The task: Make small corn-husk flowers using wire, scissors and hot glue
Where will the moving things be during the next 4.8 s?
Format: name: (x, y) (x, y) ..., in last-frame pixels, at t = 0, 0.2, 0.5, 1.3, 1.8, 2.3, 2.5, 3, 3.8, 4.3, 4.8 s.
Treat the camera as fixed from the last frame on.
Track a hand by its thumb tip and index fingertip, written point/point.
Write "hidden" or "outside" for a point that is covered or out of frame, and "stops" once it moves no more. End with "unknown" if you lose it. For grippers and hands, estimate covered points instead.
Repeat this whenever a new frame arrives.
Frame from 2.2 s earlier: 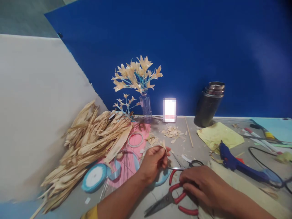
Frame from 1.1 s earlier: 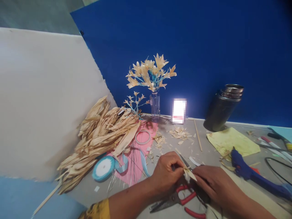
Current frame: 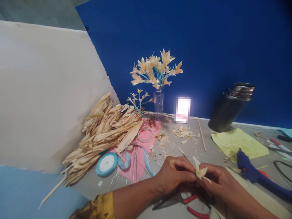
small corn-husk flower: (199, 172) (198, 173) (197, 163) (223, 147) hidden hidden hidden hidden hidden hidden hidden
thin floral wire: hidden hidden hidden hidden hidden hidden hidden (145, 137) (46, 94) (179, 147) (189, 157)
left hand: (202, 182)/(197, 176) (203, 183)/(196, 176) (199, 174)/(194, 161) (187, 157)/(185, 158) (167, 134)/(163, 146) (141, 150)/(147, 150) (144, 150)/(148, 153) (142, 137)/(144, 138) (87, 105)/(97, 106) (178, 145)/(178, 150) (141, 140)/(143, 139)
right hand: (194, 179)/(201, 187) (192, 180)/(198, 186) (198, 171)/(201, 177) (218, 146)/(218, 148) (235, 142)/(234, 152) (216, 152)/(216, 158) (213, 155)/(213, 161) (210, 156)/(210, 162) (207, 158)/(207, 164) (187, 169)/(187, 174) (198, 159)/(203, 171)

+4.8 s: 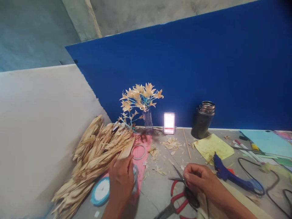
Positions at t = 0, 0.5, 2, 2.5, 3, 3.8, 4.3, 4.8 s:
large red-handled scissors: (173, 207) (173, 207) (173, 211) (177, 195) (182, 177) (179, 181) (175, 192) (190, 199)
thin floral wire: (176, 170) (176, 171) (139, 162) (147, 155) (155, 152) (161, 168) (158, 173) hidden
left hand: (135, 161)/(137, 160) (177, 167)/(175, 170) (139, 159)/(138, 163) (148, 155)/(144, 159) (154, 152)/(151, 156) (164, 165)/(160, 169) (157, 170)/(154, 174) (157, 167)/(159, 171)
right hand: (181, 172)/(187, 181) (179, 177)/(180, 180) (189, 199)/(185, 200) unknown

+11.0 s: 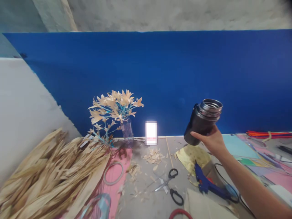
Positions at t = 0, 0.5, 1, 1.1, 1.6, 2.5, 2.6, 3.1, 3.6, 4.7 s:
black metal thermos: (202, 122) (184, 129) stops
right hand: (191, 134)/(198, 126) (178, 135)/(184, 128) (180, 137)/(186, 131) (186, 138)/(190, 135) (170, 182)/(172, 187) (167, 184)/(167, 186) (167, 180)/(169, 183) (169, 175)/(167, 176) (169, 175)/(168, 176) (173, 154)/(173, 149)

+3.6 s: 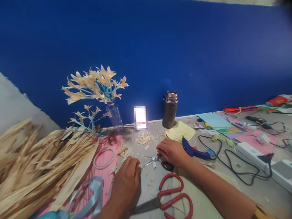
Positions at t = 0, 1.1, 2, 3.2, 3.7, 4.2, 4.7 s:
left hand: (136, 165)/(139, 168) (135, 165)/(139, 168) (137, 163)/(138, 165) (140, 165)/(143, 168) (140, 164)/(142, 166) (139, 163)/(142, 165) (144, 169)/(148, 172)
right hand: (159, 150)/(158, 151) (163, 134)/(162, 130) (193, 120)/(193, 116) unknown

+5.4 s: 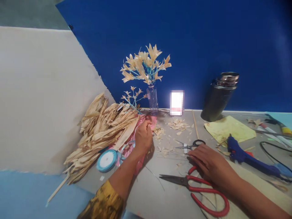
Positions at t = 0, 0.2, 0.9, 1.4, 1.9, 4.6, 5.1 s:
left hand: (148, 125)/(153, 125) (139, 119)/(144, 123) (148, 125)/(150, 128) (153, 134)/(157, 133) (163, 142)/(162, 141) (119, 137)/(121, 140) (121, 136)/(120, 137)
right hand: (191, 156)/(187, 159) (190, 160)/(186, 161) (189, 160)/(186, 160) (195, 150)/(192, 150) (200, 146)/(198, 147) unknown

